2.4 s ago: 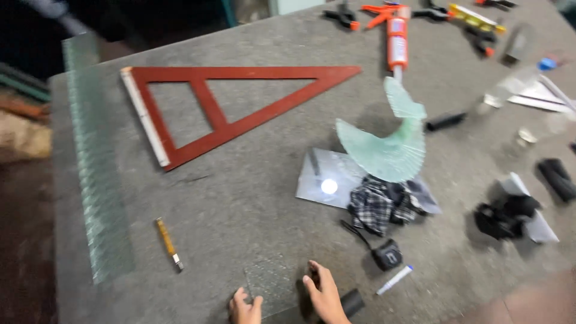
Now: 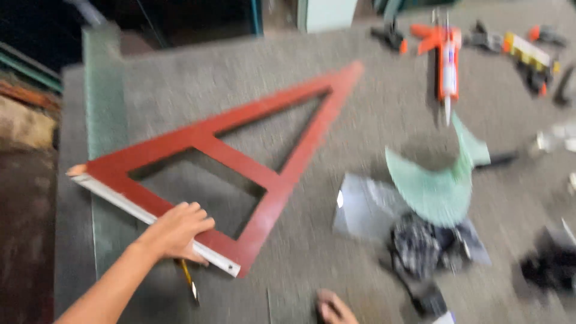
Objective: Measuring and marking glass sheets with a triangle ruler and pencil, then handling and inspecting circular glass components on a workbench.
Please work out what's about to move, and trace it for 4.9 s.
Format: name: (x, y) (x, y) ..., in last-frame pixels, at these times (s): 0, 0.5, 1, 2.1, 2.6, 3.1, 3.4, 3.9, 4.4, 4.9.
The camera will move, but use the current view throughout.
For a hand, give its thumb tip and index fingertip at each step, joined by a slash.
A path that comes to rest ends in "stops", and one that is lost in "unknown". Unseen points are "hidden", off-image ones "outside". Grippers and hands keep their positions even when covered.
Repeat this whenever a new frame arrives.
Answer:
red triangle ruler: (239, 162) (236, 322) outside outside outside (242, 315) (231, 314) (235, 312) (239, 311) (242, 312)
small patterned glass pane: (292, 308) (292, 308) (296, 318) outside stops
left hand: (208, 267)/(205, 230) outside outside outside outside outside outside outside outside outside

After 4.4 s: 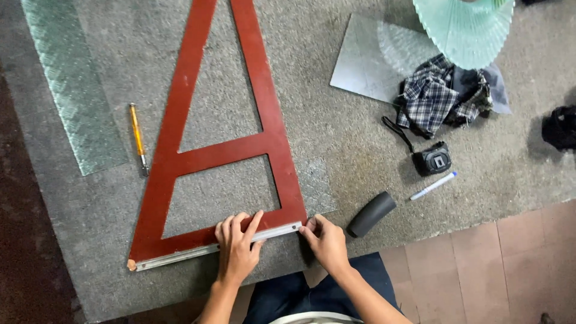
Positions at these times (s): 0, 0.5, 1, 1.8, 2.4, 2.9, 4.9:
yellow pen-style glass cutter: (139, 139) (139, 139) (139, 139) (139, 139) (139, 139) (139, 139) outside
right hand: (301, 228)/(313, 236) (299, 228)/(310, 235) (300, 229)/(310, 237) (301, 229)/(310, 237) (301, 228)/(311, 235) (300, 228)/(311, 235) outside

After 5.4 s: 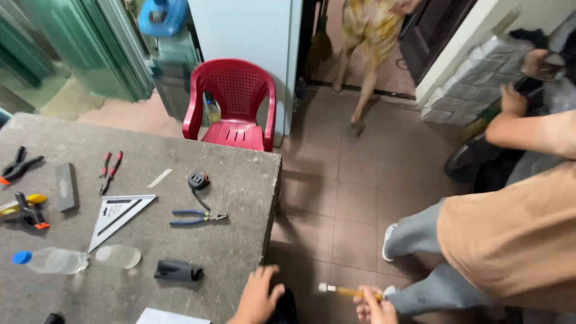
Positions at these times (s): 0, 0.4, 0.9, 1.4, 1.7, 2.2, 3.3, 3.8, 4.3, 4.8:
yellow pen-style glass cutter: (349, 292) (325, 165) (277, 138) (267, 153) (276, 126) (286, 140) outside hidden hidden outside
left hand: (282, 288)/(278, 270) (278, 191)/(260, 171) (285, 201)/(262, 190) (286, 195)/(268, 188) (283, 183)/(265, 171) (314, 240)/(304, 230) outside outside outside outside
right hand: (367, 288)/(361, 289) (334, 177)/(330, 180) (279, 145)/(277, 149) (269, 163)/(266, 165) (286, 136)/(282, 142) (294, 151)/(297, 148) outside outside outside outside

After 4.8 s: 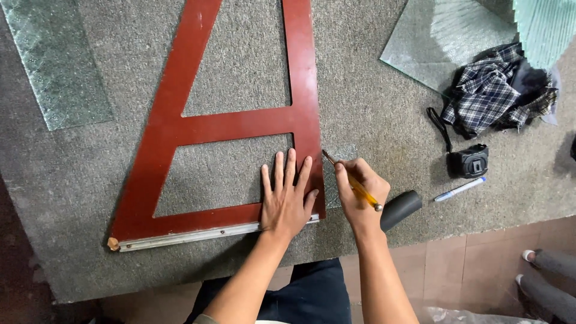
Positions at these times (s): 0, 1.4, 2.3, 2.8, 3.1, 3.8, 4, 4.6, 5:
red triangle ruler: (236, 125) (241, 133) (210, 141) stops
yellow pen-style glass cutter: (355, 183) (398, 202) (418, 188) stops
small patterned glass pane: (334, 176) (334, 176) (331, 176) (340, 179) (364, 184) (410, 223) (412, 218) (381, 191) (335, 181)
narrow patterned glass strip: hidden hidden hidden hidden hidden hidden hidden (289, 121) (346, 16)
left hand: (317, 192)/(309, 158) (307, 216)/(297, 180) (335, 212)/(302, 192) (331, 199)/(329, 199) (348, 211)/(351, 212) (407, 277)/(385, 303) (408, 282)/(387, 306) (312, 147)/(300, 163) (292, 125)/(286, 133)
right hand: (340, 165)/(339, 169) (385, 192)/(388, 208) (353, 208)/(363, 186) (368, 195)/(362, 195) (380, 216)/(376, 240) (407, 255)/(412, 283) (407, 252)/(415, 278) (374, 208)/(380, 229) (368, 196)/(371, 207)

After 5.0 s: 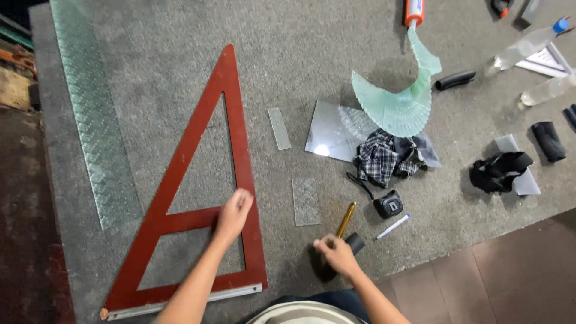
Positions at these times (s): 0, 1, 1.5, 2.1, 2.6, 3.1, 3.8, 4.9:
red triangle ruler: (198, 219) (218, 222) stops
left hand: (250, 199)/(249, 205) (245, 301)/(245, 273) (252, 296)/(252, 272) (252, 298)/(252, 273) (254, 299)/(252, 273) (254, 298)/(252, 271) (253, 299)/(252, 272) (285, 250)/(265, 228)
right hand: (315, 241)/(320, 249) (293, 260)/(301, 263) (295, 269)/(300, 273) (294, 272)/(299, 275) (294, 270)/(300, 277) (294, 270)/(300, 276) (295, 271)/(301, 278) (335, 218)/(335, 218)

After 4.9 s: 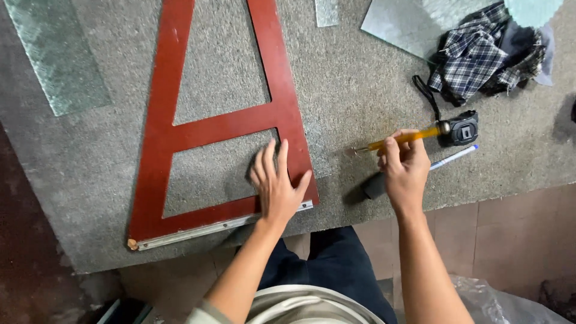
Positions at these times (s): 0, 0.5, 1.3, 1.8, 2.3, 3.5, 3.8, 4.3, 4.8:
red triangle ruler: (223, 126) (225, 122) (223, 120) (219, 120) (216, 122) (188, 156) (193, 156) stops
yellow pen-style glass cutter: (401, 140) (381, 162) (333, 146) (313, 143) (324, 191) (426, 168) stops
small patterned glass pane: (315, 151) (315, 151) (315, 151) (315, 151) (315, 151) (308, 147) (309, 142) (322, 153) (337, 177)
left hand: (308, 172)/(284, 141) (309, 148)/(284, 127) (306, 144)/(284, 126) (288, 143)/(286, 126) (289, 143)/(286, 126) (287, 210)/(277, 187) (308, 172)/(294, 166) (323, 185)/(326, 191) (343, 215)/(337, 233)
right hand: (390, 139)/(390, 139) (377, 156)/(372, 151) (321, 136)/(320, 130) (308, 131)/(309, 134) (318, 173)/(317, 183) (328, 178)/(333, 164) (331, 175)/(329, 169) (339, 181)/(346, 196) (358, 215)/(371, 234)

